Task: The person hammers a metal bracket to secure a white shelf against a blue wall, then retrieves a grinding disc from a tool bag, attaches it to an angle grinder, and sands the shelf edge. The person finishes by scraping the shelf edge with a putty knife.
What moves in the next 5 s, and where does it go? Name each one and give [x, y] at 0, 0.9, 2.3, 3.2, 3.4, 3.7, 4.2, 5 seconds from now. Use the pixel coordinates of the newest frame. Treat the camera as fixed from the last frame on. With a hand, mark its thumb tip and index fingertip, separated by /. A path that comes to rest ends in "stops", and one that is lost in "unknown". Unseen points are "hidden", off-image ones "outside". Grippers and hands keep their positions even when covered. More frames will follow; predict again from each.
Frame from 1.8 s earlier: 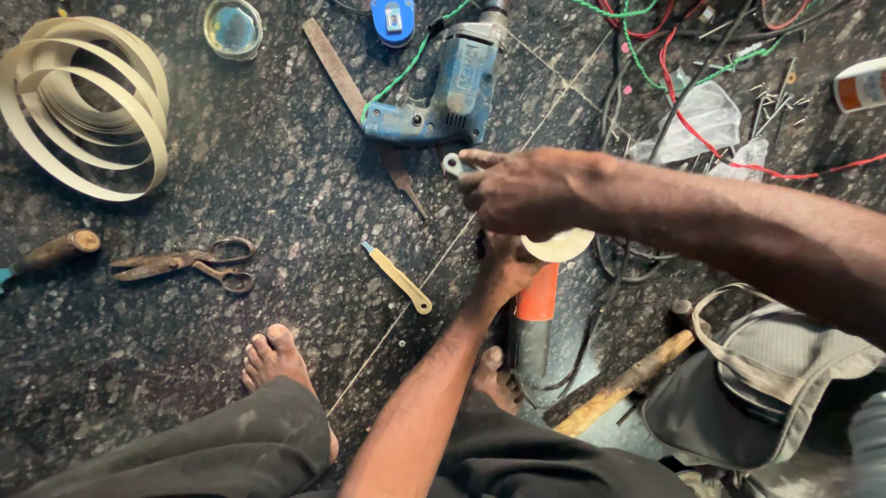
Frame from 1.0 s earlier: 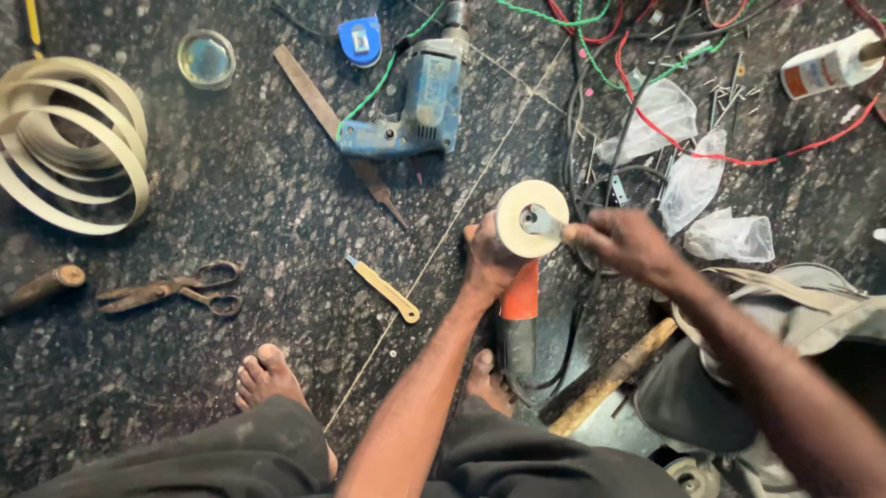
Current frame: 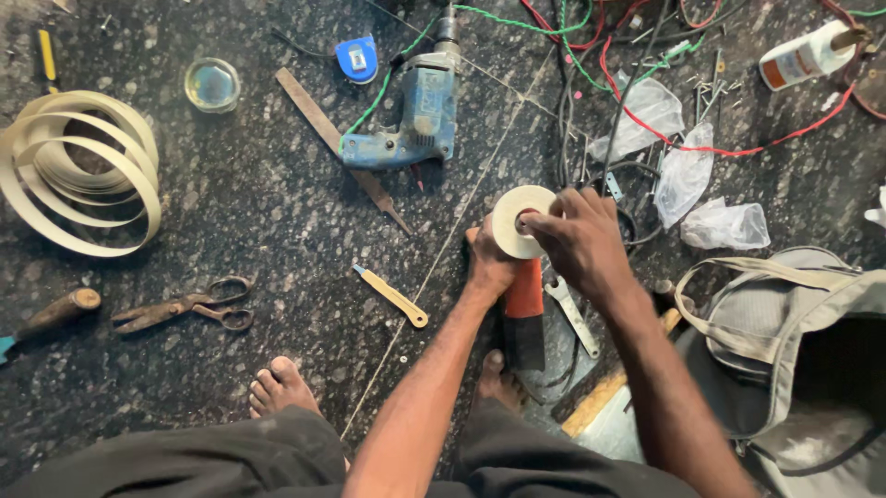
flat metal spanner: [572, 317] [572, 317] [572, 305] [550, 257] [549, 260] [547, 273] [534, 264] [543, 263]
left hand: [538, 243]/[520, 215] [543, 232]/[525, 213] [548, 245]/[538, 217] [541, 244]/[528, 219] stops
right hand: [541, 236]/[536, 224] [535, 223]/[540, 215] [568, 308]/[583, 300] [551, 252]/[554, 263] [552, 254]/[548, 275] [553, 270]/[537, 288] [532, 274]/[509, 285] [546, 274]/[534, 315]

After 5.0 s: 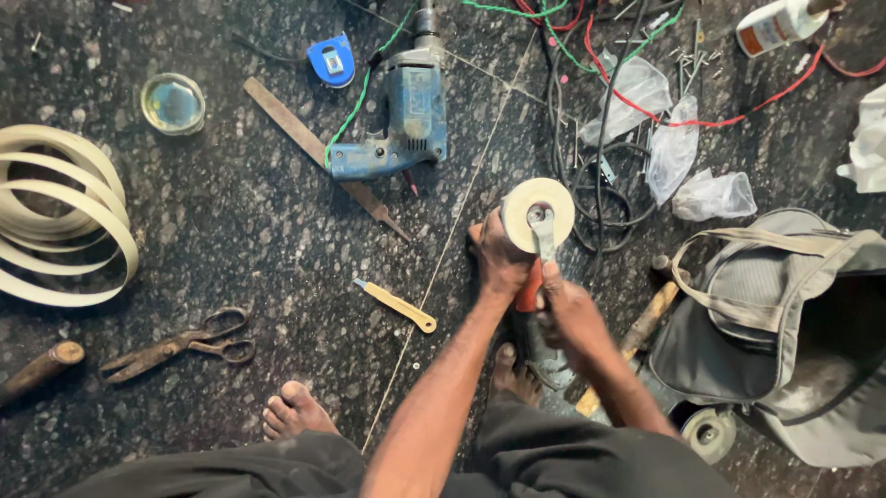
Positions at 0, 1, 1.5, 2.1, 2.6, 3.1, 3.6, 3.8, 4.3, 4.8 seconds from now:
orange angle grinder with white disc: [529, 288] [558, 281] [542, 286] [540, 277] [541, 277] [541, 279] [539, 278] [539, 278] [540, 271] [544, 270]
flat metal spanner: [547, 256] [546, 227] [704, 192] [595, 175] [586, 176] [599, 176] [599, 180] [600, 182] [603, 186] [669, 146]
left hand: [548, 241]/[518, 209] [495, 243]/[496, 228] [555, 234]/[530, 199] [561, 227]/[539, 200] [568, 229]/[547, 202] [559, 220]/[545, 199] [560, 222]/[547, 205] [557, 219]/[544, 202] [563, 206]/[553, 191] [575, 233]/[530, 182]
right hand: [550, 266]/[542, 307] [536, 207]/[510, 232] [677, 234]/[673, 238] [595, 189]/[609, 170] [588, 189]/[604, 161] [589, 193]/[604, 162] [586, 209]/[611, 169] [580, 212]/[614, 175] [576, 208]/[608, 178] [645, 157]/[663, 167]

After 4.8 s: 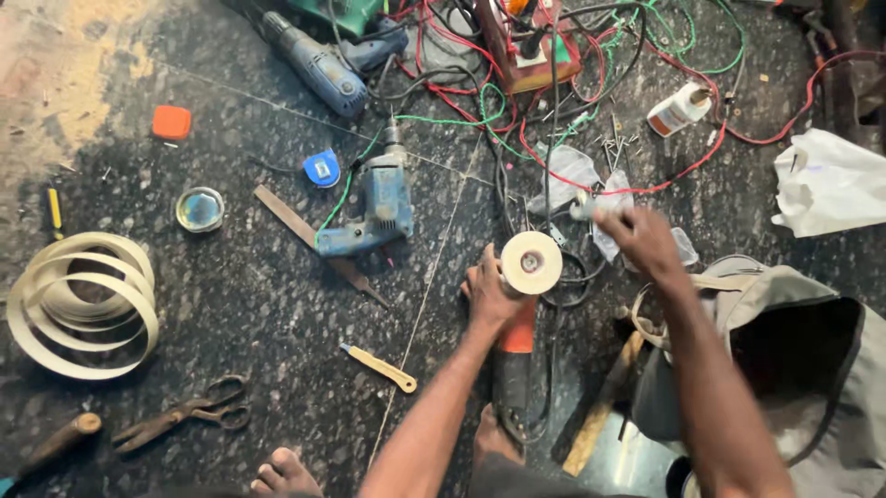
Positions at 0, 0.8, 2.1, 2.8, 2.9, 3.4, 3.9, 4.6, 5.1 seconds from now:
orange angle grinder with white disc: [518, 329] [518, 349] [497, 357] [501, 358] [501, 356] [476, 207] hidden hidden hidden
flat metal spanner: [595, 210] [605, 290] stops
left hand: [541, 292]/[496, 251] [473, 270]/[479, 253] [460, 273]/[466, 266] [475, 281]/[474, 278] [470, 274]/[478, 272] [383, 176]/[414, 138] unknown
right hand: [583, 221]/[606, 229] [524, 387]/[493, 362] [535, 377]/[480, 382] [537, 381]/[491, 386] [536, 380]/[481, 382] [479, 284]/[468, 203] unknown

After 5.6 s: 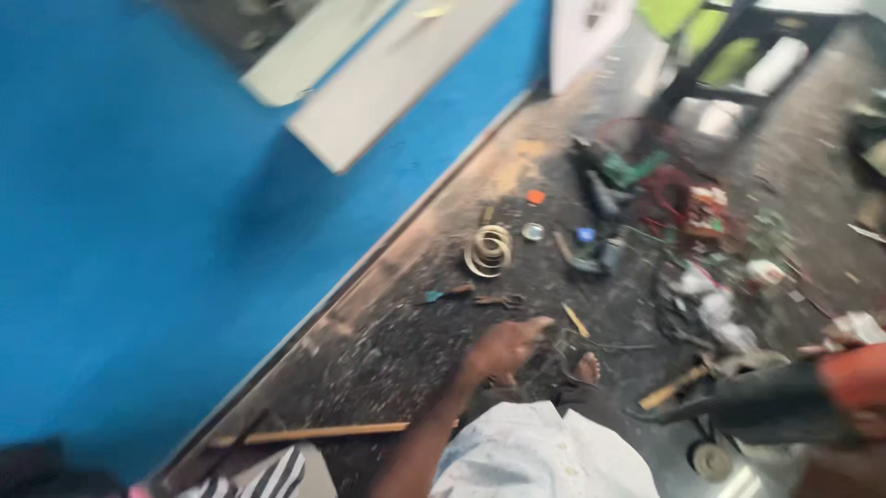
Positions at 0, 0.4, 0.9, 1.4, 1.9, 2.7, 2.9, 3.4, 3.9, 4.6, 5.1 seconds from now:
orange angle grinder with white disc: [824, 394] [536, 301] [404, 285] [357, 283] [343, 257] [340, 247] [341, 247] [343, 247] [344, 246] [384, 298] [339, 250]
left hand: [535, 354]/[552, 324] [518, 376]/[509, 323] [353, 335]/[361, 335] [306, 337]/[298, 331] [320, 306]/[313, 248] [315, 298]/[308, 245] [316, 299]/[310, 246] [318, 299]/[313, 246] [318, 296]/[314, 250] [350, 183]/[336, 160] [306, 307]/[300, 255]
right hand: [843, 360]/[869, 329] [519, 304]/[519, 275] [391, 266]/[406, 257] [344, 270]/[355, 260] [329, 250]/[345, 240] [324, 243]/[339, 234] [326, 240]/[338, 231] [329, 239]/[339, 233] [330, 240]/[338, 234] [380, 292]/[390, 284] [323, 244]/[336, 234]

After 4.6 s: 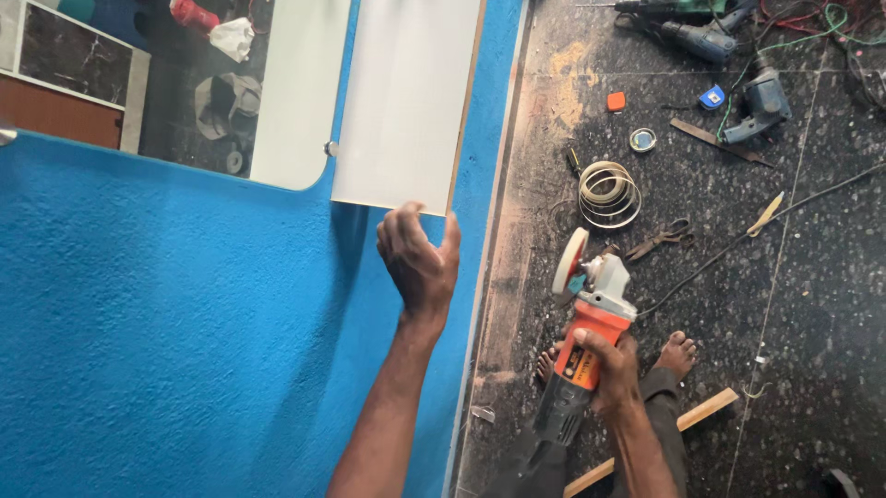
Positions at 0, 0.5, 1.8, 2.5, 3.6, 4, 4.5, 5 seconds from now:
orange angle grinder with white disc: [588, 339] [496, 318] [592, 354] [437, 298] [410, 239] [414, 240] [435, 253] [393, 232]
left hand: [452, 225]/[419, 208] [506, 415]/[452, 353] [570, 473]/[544, 387] [508, 415]/[443, 336] [496, 319]/[448, 283] [501, 331]/[429, 284] [520, 346]/[455, 293] [485, 310]/[435, 272]
right hand: [580, 335]/[576, 314] [480, 326]/[478, 300] [550, 371]/[566, 326] [411, 329]/[435, 274] [391, 273]/[427, 233] [400, 281]/[433, 233] [417, 287]/[443, 242] [377, 270]/[398, 229]

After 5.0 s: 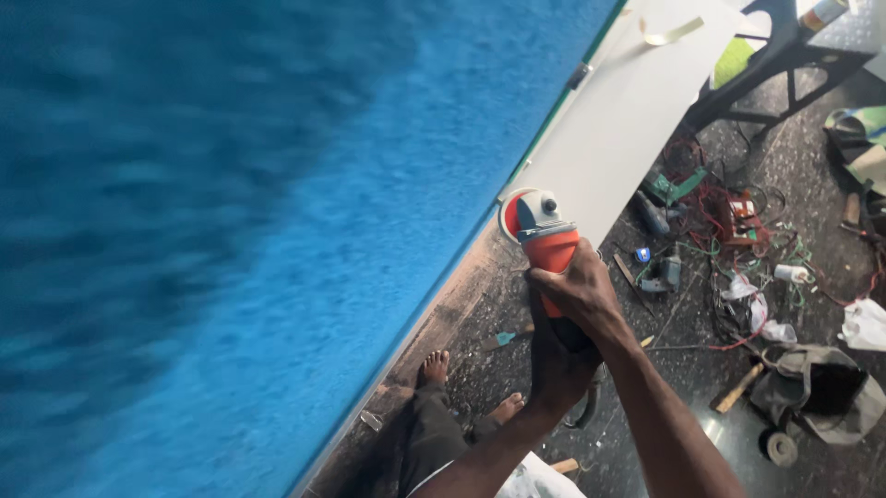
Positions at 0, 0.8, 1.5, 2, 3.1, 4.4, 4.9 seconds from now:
orange angle grinder with white disc: [551, 252] [543, 251] [618, 304] [575, 284] [632, 338] [709, 416] [563, 281]
left hand: [608, 342]/[559, 296] [600, 337]/[544, 294] [658, 402]/[600, 336] [627, 372]/[579, 319] [636, 409]/[615, 372] [509, 247]/[519, 211] [580, 400]/[555, 334]
right hand: [534, 274]/[552, 251] [529, 275]/[550, 253] [591, 319]/[609, 295] [556, 301]/[578, 278] [605, 348]/[635, 330] [682, 416]/[695, 405] [549, 303]/[571, 280]

